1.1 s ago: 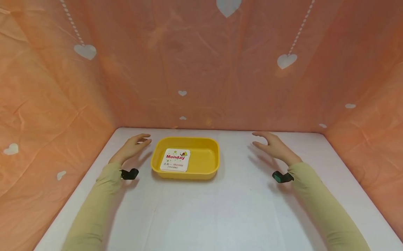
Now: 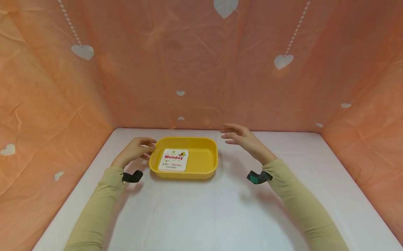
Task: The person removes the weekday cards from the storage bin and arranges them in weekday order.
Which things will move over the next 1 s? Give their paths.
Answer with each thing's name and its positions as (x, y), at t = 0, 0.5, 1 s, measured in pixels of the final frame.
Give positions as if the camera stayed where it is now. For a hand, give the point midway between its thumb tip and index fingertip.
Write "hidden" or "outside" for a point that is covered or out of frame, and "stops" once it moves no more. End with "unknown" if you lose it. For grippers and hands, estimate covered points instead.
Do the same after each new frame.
right hand: (221, 130) (208, 133) (197, 136)

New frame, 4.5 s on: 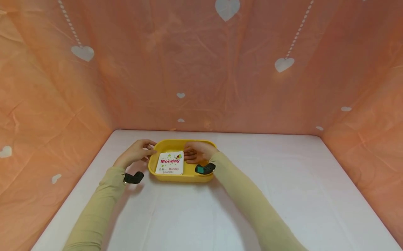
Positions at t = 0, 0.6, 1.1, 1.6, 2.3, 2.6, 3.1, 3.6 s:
white Monday card: (170, 163) (171, 163) (171, 163) (171, 163) (175, 162) (178, 160) (184, 155) (200, 141)
right hand: (181, 150) (181, 154) (180, 155) (181, 155) (184, 154) (187, 152) (193, 145) (209, 133)

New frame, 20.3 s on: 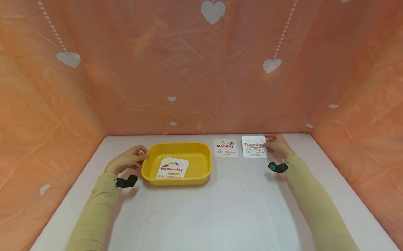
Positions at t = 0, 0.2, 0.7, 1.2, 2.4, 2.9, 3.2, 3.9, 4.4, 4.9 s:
right hand: (261, 141) (260, 141) (257, 142) (258, 143) (257, 144) (257, 144) (257, 144) (258, 144) (256, 138) (240, 131)

